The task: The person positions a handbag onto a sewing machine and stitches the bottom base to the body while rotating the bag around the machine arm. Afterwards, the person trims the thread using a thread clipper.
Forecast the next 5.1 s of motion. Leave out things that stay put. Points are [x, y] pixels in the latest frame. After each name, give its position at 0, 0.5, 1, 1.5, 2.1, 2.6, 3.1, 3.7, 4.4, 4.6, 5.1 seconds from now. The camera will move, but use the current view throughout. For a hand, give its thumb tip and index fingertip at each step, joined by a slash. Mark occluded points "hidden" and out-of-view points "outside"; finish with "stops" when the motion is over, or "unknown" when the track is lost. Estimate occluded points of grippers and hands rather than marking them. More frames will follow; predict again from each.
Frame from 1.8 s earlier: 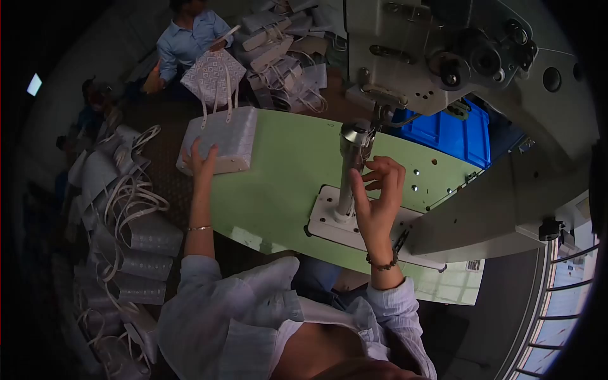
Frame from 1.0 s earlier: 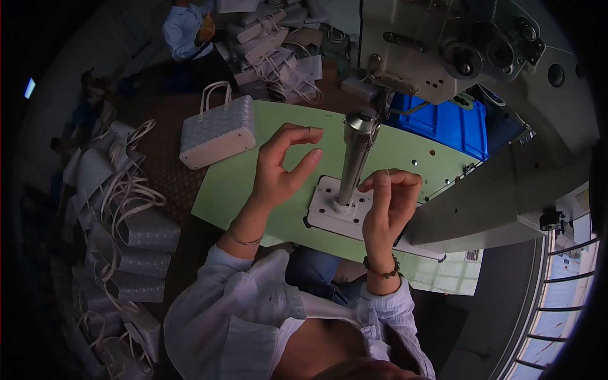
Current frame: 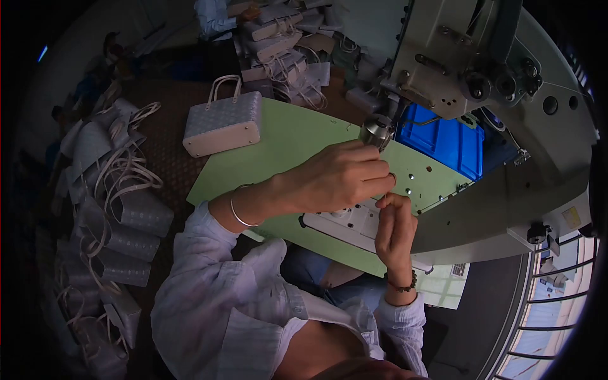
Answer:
white patterned handbag: [143, 212] [143, 212] [145, 214] [243, 223] [265, 264] [261, 160] [343, 154] [325, 156] [311, 140] [311, 140] [317, 143]
left hand: [375, 187]/[383, 184] [304, 214]/[301, 179] [133, 210]/[127, 213] [144, 192]/[154, 198] [186, 200]/[210, 202] [206, 265]/[153, 128] [329, 193]/[329, 67] [333, 169]/[384, 119] [328, 158]/[381, 116] [330, 159]/[381, 116] [332, 160]/[388, 114]
right hand: [386, 207]/[381, 203] [400, 236]/[395, 234] [378, 243]/[378, 239] [332, 237]/[323, 238] [365, 217]/[340, 205] [370, 137]/[355, 115] [424, 163]/[413, 154] [406, 172]/[410, 162] [405, 151]/[409, 152] [422, 145]/[422, 147] [406, 140]/[404, 142]

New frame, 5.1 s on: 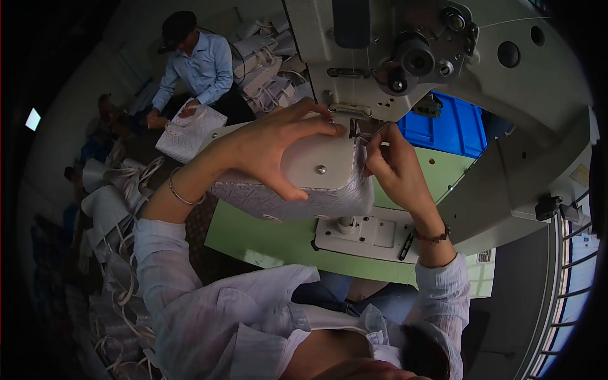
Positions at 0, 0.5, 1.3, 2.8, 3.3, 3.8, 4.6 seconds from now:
white patterned handbag: [290, 173] [281, 174] [273, 169] [272, 170] [271, 160] [272, 157] [279, 164]
left hand: [296, 191]/[338, 130] [289, 187]/[342, 121] [291, 178]/[332, 134] [288, 182]/[329, 137] [288, 181]/[328, 138] [293, 176]/[329, 137] [298, 167]/[332, 126]
right hand: [368, 150]/[366, 152] [365, 116]/[361, 114] [367, 128]/[365, 117] [368, 127]/[362, 130] [341, 186]/[361, 146] [338, 184]/[362, 144] [339, 164]/[361, 131]

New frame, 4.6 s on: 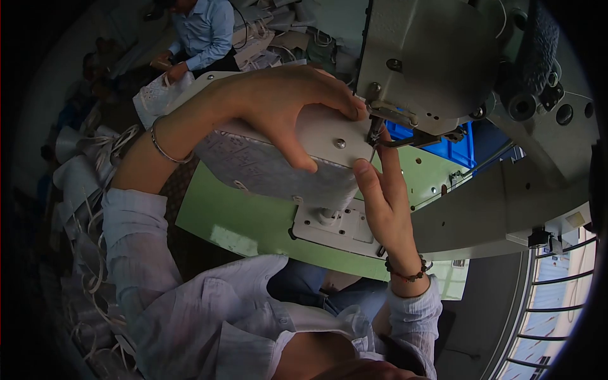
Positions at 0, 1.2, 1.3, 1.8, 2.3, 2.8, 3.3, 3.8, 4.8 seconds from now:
white patterned handbag: [280, 154] [290, 166] [289, 168] [286, 175] [277, 179] [272, 191] [263, 215] [292, 244] [302, 227]
left hand: [304, 162]/[349, 119] [308, 155]/[353, 113] [309, 158]/[354, 115] [315, 163]/[345, 113] [319, 171]/[346, 110] [327, 179]/[337, 107] [323, 179]/[319, 104] [318, 206]/[310, 122] [221, 263]/[260, 242]
right hand: [353, 165]/[375, 129] [336, 142]/[355, 113] [337, 142]/[358, 113] [340, 137]/[352, 112] [335, 143]/[350, 109] [335, 145]/[345, 112] [336, 148]/[333, 110] [369, 182]/[375, 141] [378, 192]/[385, 142]

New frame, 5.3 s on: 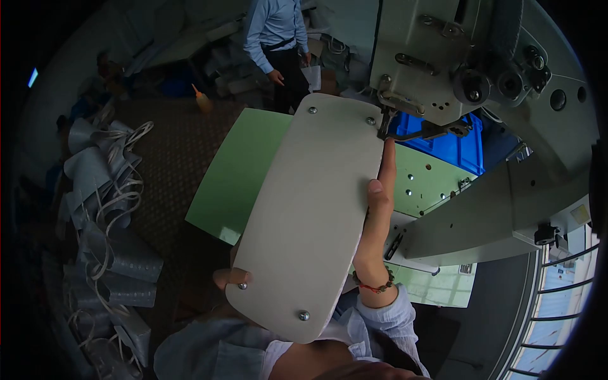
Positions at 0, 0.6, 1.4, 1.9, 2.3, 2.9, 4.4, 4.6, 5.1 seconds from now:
white patterned handbag: [309, 214] [311, 204] [318, 177] [324, 159] [327, 151] [334, 134] [340, 145] [341, 148] [324, 150]
left hand: [219, 264]/[247, 249] [241, 257]/[262, 218] [309, 285]/[272, 224] [311, 261]/[273, 191] [320, 243]/[285, 170] [326, 214]/[298, 142] [326, 155]/[374, 112] [334, 156]/[373, 107] [340, 176]/[367, 110]
right hand: [388, 184]/[396, 141] [409, 186]/[388, 141] [420, 191]/[389, 140] [378, 185]/[386, 139] [368, 193]/[387, 144] [337, 186]/[384, 141] [340, 139]/[367, 115] [345, 139]/[363, 115] [357, 152]/[356, 125]

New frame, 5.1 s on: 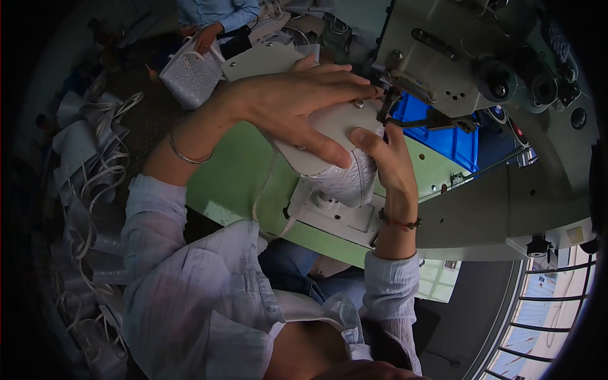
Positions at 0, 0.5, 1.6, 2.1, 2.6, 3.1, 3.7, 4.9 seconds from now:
white patterned handbag: [313, 128] [304, 135] [301, 138] [307, 130] [295, 128] [289, 122] [302, 123] [288, 138]
left hand: [329, 159]/[365, 89] [289, 179]/[363, 95] [290, 168]/[368, 96] [293, 156]/[366, 93] [296, 155]/[361, 101] [305, 140]/[368, 89] [316, 140]/[364, 89] [320, 134]/[370, 89]
right hand: [350, 134]/[352, 104] [359, 144]/[355, 116] [358, 158]/[368, 107] [356, 155]/[384, 100] [342, 165]/[388, 108] [355, 143]/[392, 99] [368, 126]/[383, 95] [348, 116]/[370, 90]

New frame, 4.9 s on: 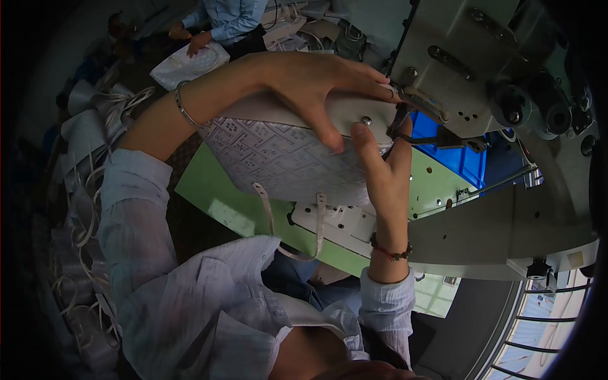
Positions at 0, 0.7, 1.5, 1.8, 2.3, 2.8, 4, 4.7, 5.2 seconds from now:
white patterned handbag: [295, 147] [279, 196] [290, 219] [296, 216] [300, 205] [305, 188] [323, 149] [336, 125] [343, 113]
left hand: [327, 145]/[381, 102] [339, 163]/[356, 92] [201, 325]/[222, 249] [216, 258]/[244, 220] [246, 287]/[237, 221] [263, 295]/[242, 223] [293, 246]/[271, 166] [313, 204]/[295, 127] [326, 176]/[308, 109]
right hand: [356, 129]/[380, 103] [366, 145]/[371, 109] [377, 178]/[398, 136] [411, 186]/[390, 142] [384, 187]/[396, 138] [381, 189]/[396, 138] [411, 195]/[390, 141] [336, 181]/[398, 138] [327, 152]/[395, 122]

